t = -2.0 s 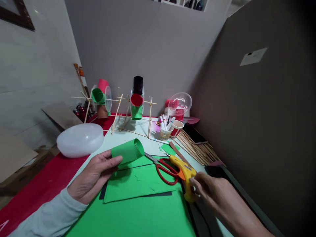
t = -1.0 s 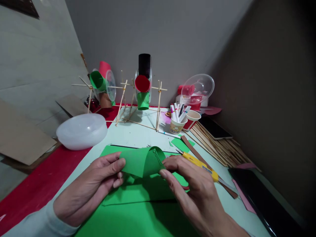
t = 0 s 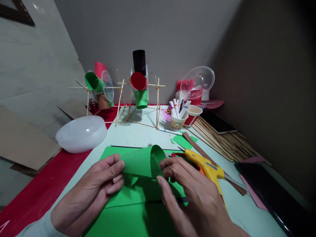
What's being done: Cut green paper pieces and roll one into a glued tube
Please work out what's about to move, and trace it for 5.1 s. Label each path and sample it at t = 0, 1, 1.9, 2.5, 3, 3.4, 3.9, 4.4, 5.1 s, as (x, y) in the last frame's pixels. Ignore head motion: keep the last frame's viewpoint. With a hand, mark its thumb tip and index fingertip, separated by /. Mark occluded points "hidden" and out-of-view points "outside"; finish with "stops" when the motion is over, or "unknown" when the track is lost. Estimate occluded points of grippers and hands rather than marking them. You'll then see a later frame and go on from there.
right hand: (163, 178)/(162, 183) (162, 182)/(162, 190) (160, 182)/(160, 191) (160, 182)/(158, 191) (157, 185)/(157, 193) (157, 186)/(156, 194) (157, 188)/(156, 194) (158, 183)/(158, 197) (159, 181)/(156, 193)

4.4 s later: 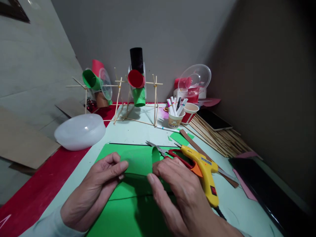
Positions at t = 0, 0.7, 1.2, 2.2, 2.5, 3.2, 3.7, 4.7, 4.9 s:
green paper tube: (140, 161) (137, 160) (139, 159) (139, 160) (129, 160) (117, 147) (123, 150) (129, 162) (131, 166)
left hand: (132, 161)/(119, 166) (130, 161)/(122, 154) (131, 162)/(125, 158) (128, 171)/(123, 181) (124, 164)/(123, 169) (109, 139)/(110, 144) (120, 150)/(118, 156) (114, 188)/(133, 181) (118, 182)/(134, 183)
right hand: (153, 176)/(154, 189) (155, 174)/(151, 185) (154, 164)/(156, 169) (157, 160)/(159, 168) (146, 166)/(146, 168) (182, 137)/(182, 142) (173, 147)/(180, 169) (167, 165)/(169, 167) (159, 189)/(153, 182)

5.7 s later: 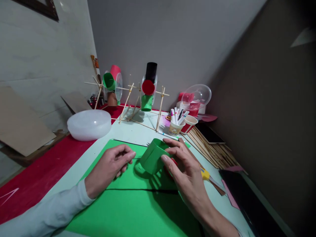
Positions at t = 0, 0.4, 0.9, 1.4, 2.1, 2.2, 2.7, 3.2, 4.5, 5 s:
green paper tube: (155, 157) (155, 154) (150, 160) (150, 159) (143, 172) (142, 173) (143, 172) (142, 174) (146, 169) (148, 169)
left hand: (138, 151)/(133, 160) (147, 161)/(146, 160) (141, 155)/(145, 158) (139, 154)/(141, 157) (138, 159)/(150, 155) (138, 160)/(148, 159) (137, 157)/(139, 168) (141, 166)/(142, 169) (137, 162)/(144, 161) (143, 172)/(150, 177)
right hand: (164, 156)/(164, 158) (169, 155)/(167, 158) (161, 166)/(159, 166) (162, 165)/(158, 164) (154, 172)/(154, 177) (153, 173)/(153, 177) (153, 171)/(153, 174) (153, 173)/(151, 175) (156, 169)/(155, 175) (154, 172)/(152, 176)

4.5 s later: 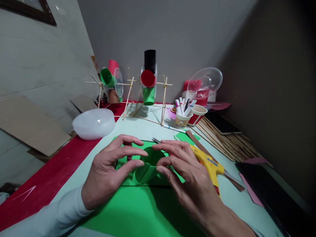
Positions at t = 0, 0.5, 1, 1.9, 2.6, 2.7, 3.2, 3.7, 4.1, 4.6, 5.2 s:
green paper tube: (149, 166) (151, 166) (150, 166) (150, 167) (156, 154) (160, 149) (155, 156) (160, 154) (158, 155) stops
left hand: (139, 158)/(146, 157) (146, 169)/(154, 174) (142, 163)/(147, 170) (146, 164)/(151, 172) (133, 143)/(131, 143) (137, 145)/(136, 149) (151, 158)/(139, 169) (148, 152)/(140, 167) (151, 158)/(140, 167) (153, 159)/(143, 168) (153, 165)/(143, 172)
right hand: (161, 165)/(159, 172) (157, 169)/(156, 174) (159, 166)/(161, 170) (158, 176)/(156, 181) (170, 156)/(168, 164) (175, 153)/(173, 162) (172, 157)/(171, 165) (174, 146)/(172, 157) (172, 149)/(171, 159) (173, 150)/(172, 160) (172, 153)/(169, 159)

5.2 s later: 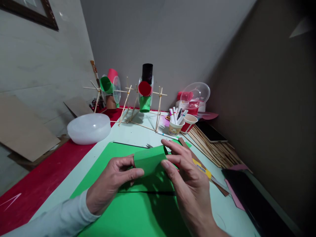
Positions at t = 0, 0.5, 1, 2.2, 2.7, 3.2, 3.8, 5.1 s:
green paper tube: (150, 161) (146, 160) (146, 158) (145, 155) (145, 157) (146, 161) (141, 157) (131, 155)
yellow hot glue gun: (202, 170) (202, 170) (202, 170) (202, 170) (202, 170) (202, 170) (202, 170) (193, 170)
left hand: (147, 170)/(137, 178) (140, 161)/(128, 167) (142, 158)/(136, 159) (145, 168)/(143, 155) (147, 171)/(147, 154) (148, 175)/(151, 157) (140, 167)/(142, 157) (125, 169)/(131, 163)
right hand: (164, 160)/(161, 165) (161, 165)/(159, 169) (161, 161)/(162, 163) (163, 159)/(164, 166) (161, 161)/(161, 157) (166, 160)/(163, 166) (186, 140)/(176, 143) (189, 168)/(188, 167)

